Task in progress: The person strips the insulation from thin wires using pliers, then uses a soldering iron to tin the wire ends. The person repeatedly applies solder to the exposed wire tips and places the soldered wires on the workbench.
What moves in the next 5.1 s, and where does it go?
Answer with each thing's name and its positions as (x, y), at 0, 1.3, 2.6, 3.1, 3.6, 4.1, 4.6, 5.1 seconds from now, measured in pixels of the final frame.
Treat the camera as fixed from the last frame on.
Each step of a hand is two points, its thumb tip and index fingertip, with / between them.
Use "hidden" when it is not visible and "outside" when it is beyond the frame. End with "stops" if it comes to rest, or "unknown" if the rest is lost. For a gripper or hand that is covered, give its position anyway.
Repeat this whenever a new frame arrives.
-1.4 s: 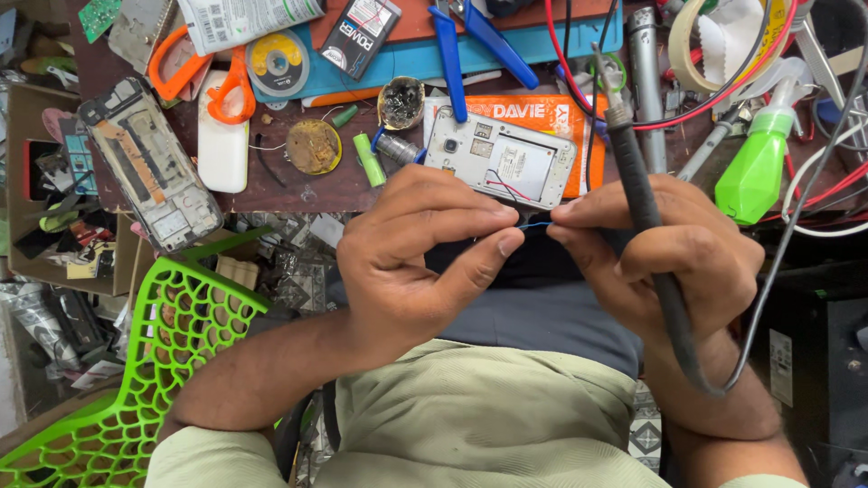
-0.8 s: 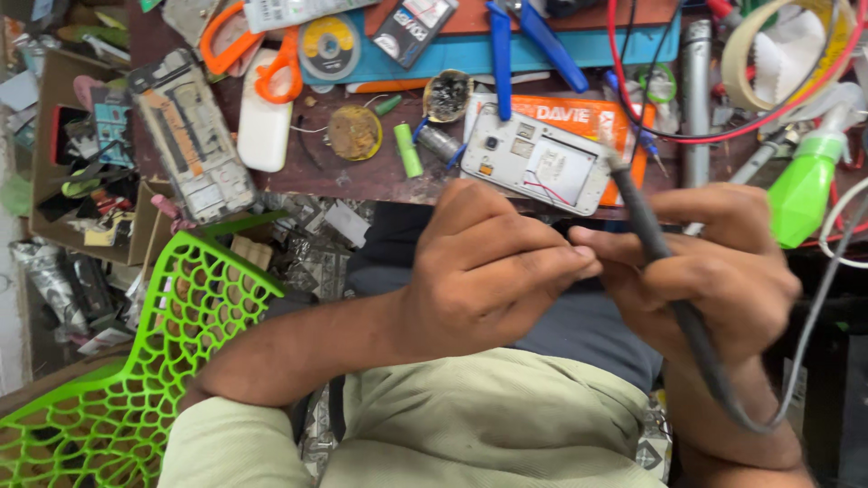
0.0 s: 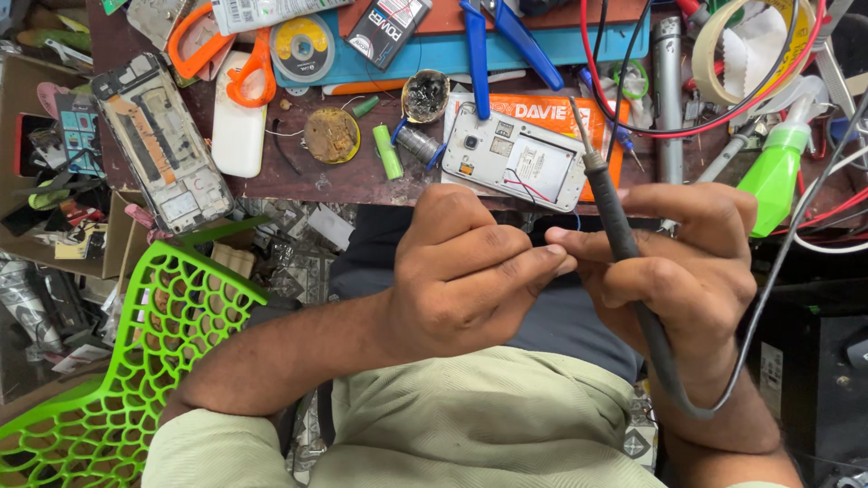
soldering iron with dark handle: (627, 251) (671, 206) hidden hidden (658, 212) (613, 180) (588, 176) (580, 180)
short thin blue wire: (576, 224) (616, 265) (301, 162) (305, 163) (353, 175) (415, 190) (418, 167) (421, 167)
left hand: (564, 263)/(560, 255) (593, 282)/(603, 237) (326, 155)/(316, 152) (330, 156)/(320, 155) (340, 169)/(325, 165) (405, 201)/(390, 201) (408, 179)/(387, 178) (412, 178)/(395, 174)
right hand: (552, 238)/(611, 284) (629, 278)/(685, 236) (661, 204)/(668, 180) (656, 201)/(657, 180) (630, 218)/(640, 184) (639, 164)/(595, 189) (572, 161)/(573, 156) (554, 164)/(558, 157)

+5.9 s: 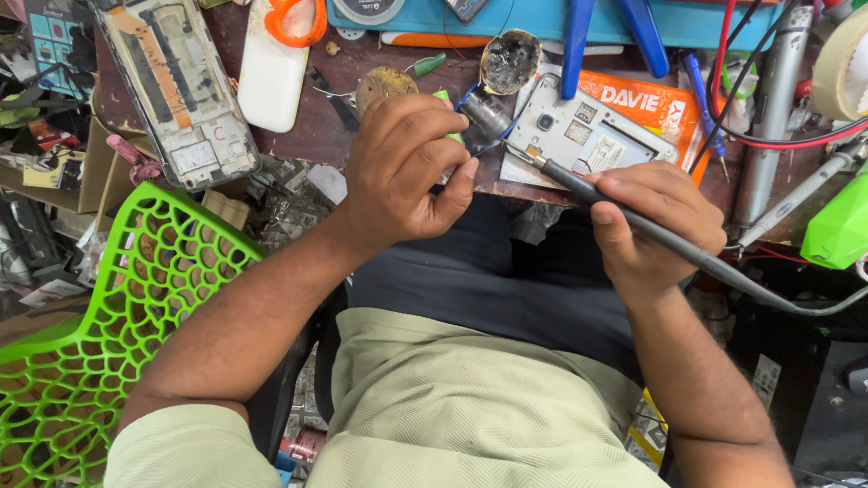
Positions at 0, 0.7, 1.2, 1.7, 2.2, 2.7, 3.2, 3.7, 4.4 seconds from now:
soldering iron with dark handle: (624, 213) (627, 217) (629, 211) outside outside outside outside outside (860, 262)
short thin blue wire: (484, 149) (483, 145) (484, 149) (465, 154) hidden hidden hidden hidden (575, 242)
left hand: (474, 161)/(456, 155) (475, 155)/(456, 152) (471, 162)/(454, 156) (453, 163)/(441, 161) (450, 159)/(437, 156) (449, 161)/(437, 156) (449, 162)/(437, 160) (448, 162)/(438, 160) (553, 256)/(549, 238)
right hand: (591, 198)/(605, 178) (584, 197)/(599, 177) (602, 192)/(613, 177) outside outside outside outside outside (798, 290)/(840, 265)

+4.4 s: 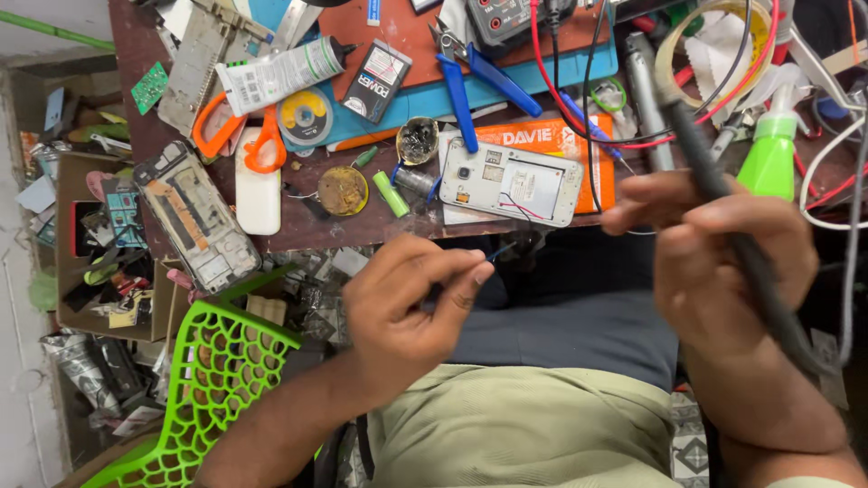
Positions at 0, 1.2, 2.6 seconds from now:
soldering iron with dark handle: (723, 206) (567, 164) (590, 204)
blue-handled cutting pliers: (468, 75) (468, 75) (457, 206)
left hand: (486, 268)/(473, 254) (487, 272)/(475, 266) (474, 251)/(481, 242)
right hand: (688, 243)/(710, 213) (527, 162)/(508, 151) (481, 260)/(552, 240)

